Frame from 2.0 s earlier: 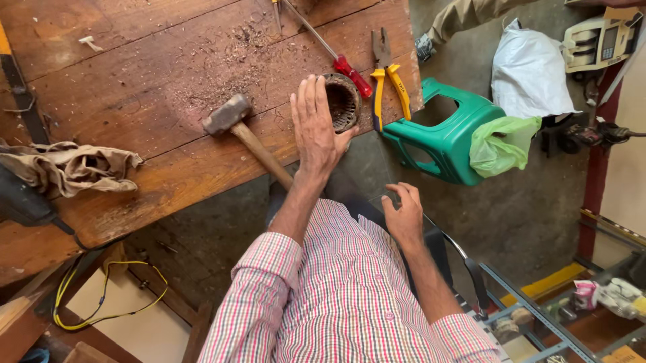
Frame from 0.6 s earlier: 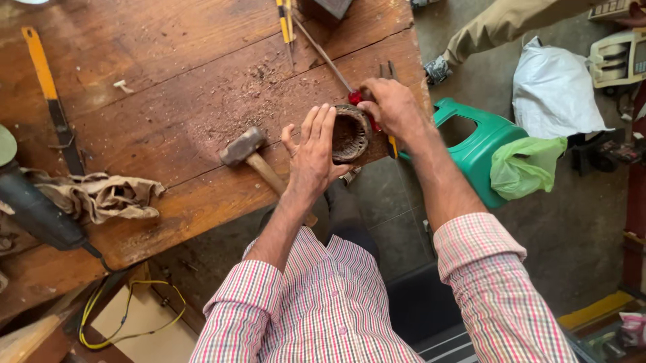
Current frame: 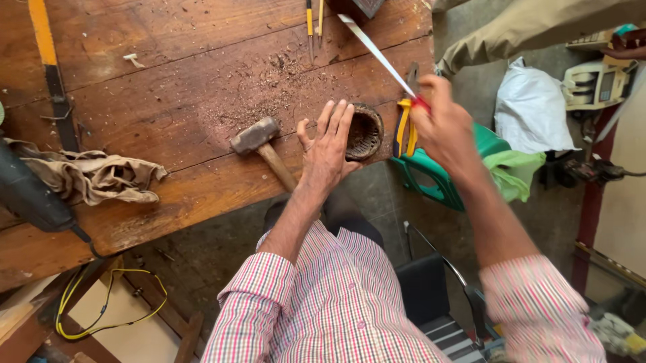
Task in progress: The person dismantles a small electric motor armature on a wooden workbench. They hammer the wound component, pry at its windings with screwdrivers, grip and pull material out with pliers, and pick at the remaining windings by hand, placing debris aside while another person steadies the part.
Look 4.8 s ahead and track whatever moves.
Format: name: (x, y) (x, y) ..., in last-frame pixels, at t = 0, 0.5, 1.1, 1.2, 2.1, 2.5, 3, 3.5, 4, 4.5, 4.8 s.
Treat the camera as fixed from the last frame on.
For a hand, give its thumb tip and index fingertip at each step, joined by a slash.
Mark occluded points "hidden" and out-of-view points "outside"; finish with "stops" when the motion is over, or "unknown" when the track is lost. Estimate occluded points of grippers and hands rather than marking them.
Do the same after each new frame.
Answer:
red-handled flat screwdriver: (396, 76) (436, 186) (389, 148) (387, 144) (420, 161) (422, 164) (426, 175) (425, 177) (397, 184) (393, 212) (405, 224)
left hand: (361, 169)/(350, 106) (361, 168)/(351, 105) (363, 163)/(354, 100) (361, 163)/(354, 102) (356, 165)/(348, 99) (356, 164)/(349, 99) (359, 164)/(348, 97) (356, 163)/(348, 95) (355, 163)/(347, 93) (356, 160)/(345, 94) (353, 160)/(340, 98)
right hand: (412, 102)/(422, 81) (451, 211)/(446, 187) (430, 147)/(454, 147) (428, 133)/(432, 134) (458, 159)/(457, 156) (455, 178)/(437, 164) (466, 191)/(440, 177) (463, 195)/(441, 175) (427, 203)/(425, 201) (399, 244)/(399, 219) (409, 236)/(396, 223)

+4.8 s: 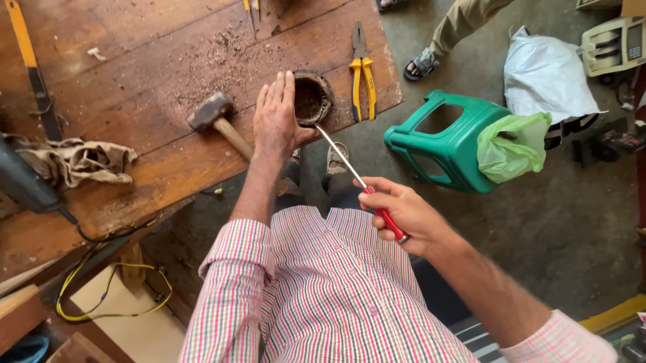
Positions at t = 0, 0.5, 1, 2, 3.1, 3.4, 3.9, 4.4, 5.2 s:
red-handled flat screwdriver: (360, 182) (358, 153) (355, 177) (340, 121) (323, 130) (327, 146) (336, 124) (259, 58) (329, 142)
ring-shaped wound motor core: (307, 99) (310, 100) (307, 99) (288, 94) (282, 96) (281, 94) (283, 96) (302, 76) (293, 96)
left hand: (317, 131)/(288, 67) (321, 137)/(290, 72) (314, 135)/(287, 72) (289, 32)/(276, 24) (268, 36)/(263, 39) (272, 36)/(268, 37) (281, 45)/(274, 40) (288, 44)/(280, 36) (284, 39)/(282, 37)
right hand: (367, 193)/(357, 185) (368, 173)/(364, 172) (358, 201)/(353, 183) (351, 152)/(344, 136) (309, 137)/(319, 143) (322, 163)/(329, 179) (326, 141)/(332, 159) (257, 58)/(268, 61) (335, 146)/(329, 162)

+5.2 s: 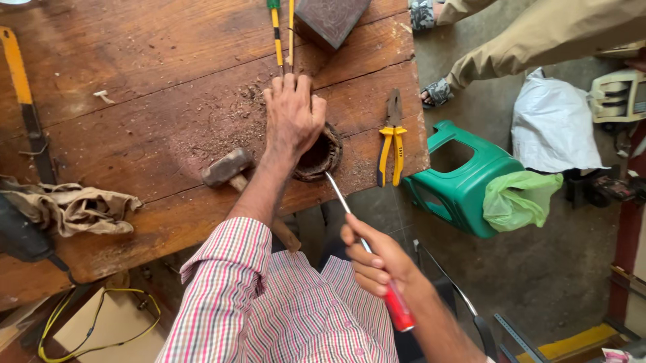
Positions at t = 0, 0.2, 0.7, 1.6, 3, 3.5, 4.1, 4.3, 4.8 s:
red-handled flat screwdriver: (361, 238) (353, 236) (347, 203) (420, 204) (357, 81) stops
ring-shaped wound motor core: (316, 153) (319, 153) (320, 153) (313, 147) (311, 140) (310, 142) (315, 147) (313, 147) (305, 147)
left hand: (314, 94)/(311, 90) (316, 94)/(312, 91) (316, 96)/(306, 94) (329, 173)/(299, 118) (328, 166)/(287, 108) (319, 174)/(283, 117) (329, 174)/(289, 124) (328, 170)/(289, 118) (104, 206)/(60, 232)
right hand: (358, 218)/(352, 240) (344, 218)/(338, 243) (337, 199)/(343, 209) (409, 216)/(406, 222) (364, 158)/(390, 146) (318, 167)/(314, 108) (323, 174)/(321, 121) (321, 165)/(313, 113) (403, 234)/(399, 234)

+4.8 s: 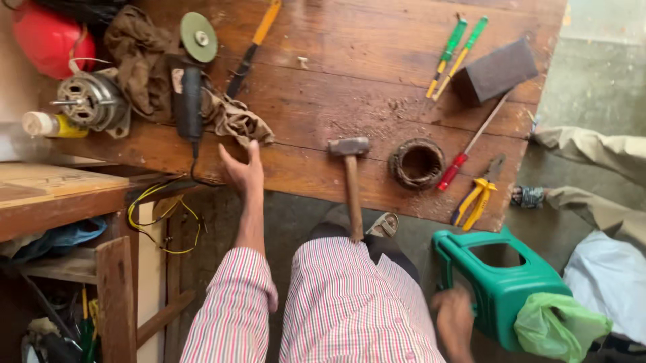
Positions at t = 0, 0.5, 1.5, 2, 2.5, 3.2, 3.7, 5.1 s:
yellow-handled pliers: (481, 190) (481, 190) (481, 190) (481, 190) (475, 212) (438, 226) (440, 231) (394, 234)
ring-shaped wound motor core: (417, 164) (417, 164) (417, 164) (417, 164) (417, 165) (421, 167) (423, 170) (417, 189)
crumpled beige rag: (238, 121) (234, 130) (230, 132) (224, 132) stops
left hand: (253, 135)/(216, 136) (227, 144)/(238, 154) (203, 130)/(217, 118) (414, 190)/(411, 145) (420, 183)/(414, 129) (422, 143)/(425, 137) (425, 149)/(422, 146) (435, 167)/(435, 152)
right hand: (451, 285)/(445, 285) (388, 238)/(391, 202) (265, 181)/(263, 144) (460, 202)/(484, 206) (461, 214)/(464, 215) (429, 239)/(424, 238) (427, 235)/(433, 240) (384, 230)/(394, 233)

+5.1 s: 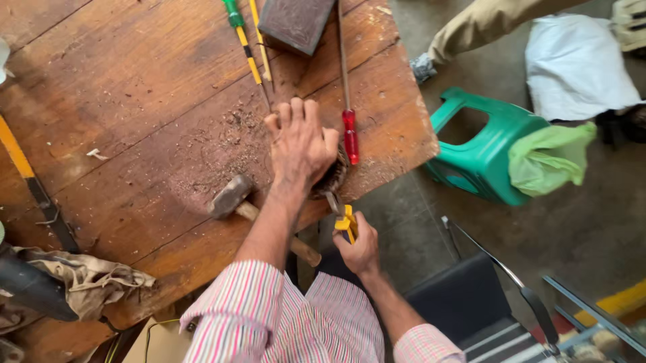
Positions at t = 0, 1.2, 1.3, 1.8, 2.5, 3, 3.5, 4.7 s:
yellow-handled pliers: (344, 220) (351, 217) (354, 219) (361, 209) (351, 218) (332, 218) (342, 215) (344, 215)
left hand: (328, 133)/(315, 118) (325, 124)/(313, 105) (326, 123)/(312, 104) (330, 124)/(315, 103) (333, 126)/(318, 108) (329, 131)/(315, 119) (327, 121)/(312, 103) (333, 124)/(320, 104)
right hand: (332, 228)/(343, 220) (352, 237)/(358, 232) (354, 241)/(354, 226) (370, 221)/(360, 221) (342, 236)/(348, 237) (322, 213)/(332, 207) (342, 236)/(345, 215) (334, 221)/(347, 211)

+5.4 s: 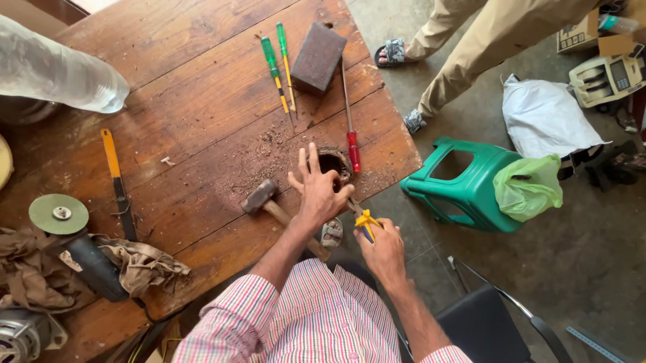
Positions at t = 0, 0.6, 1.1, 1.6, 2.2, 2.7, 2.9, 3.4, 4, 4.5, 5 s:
yellow-handled pliers: (364, 220) (385, 230) (343, 226) (352, 224) (383, 172) (330, 59) (331, 69) stops
ring-shaped wound motor core: (331, 168) (322, 169) (323, 165) (326, 167) (322, 164) (324, 163) (327, 162) (321, 168) (315, 165) (314, 170) (318, 170)
left hand: (351, 187)/(339, 183) (324, 169)/(309, 159) (322, 159)/(313, 159) (318, 188)/(331, 169) (316, 200)/(314, 171) (338, 195)/(323, 175) (342, 193)/(330, 177) (338, 191)/(325, 191) (321, 183)/(316, 171) (316, 195)/(311, 183) (321, 182)/(313, 173)
right hand: (356, 232)/(362, 225) (384, 246)/(386, 244) (356, 248)/(330, 240) (357, 244)/(336, 234) (376, 187)/(382, 169) (324, 79)/(332, 60) (337, 120)/(333, 101) (336, 191)/(329, 151) (325, 196)/(324, 154) stops

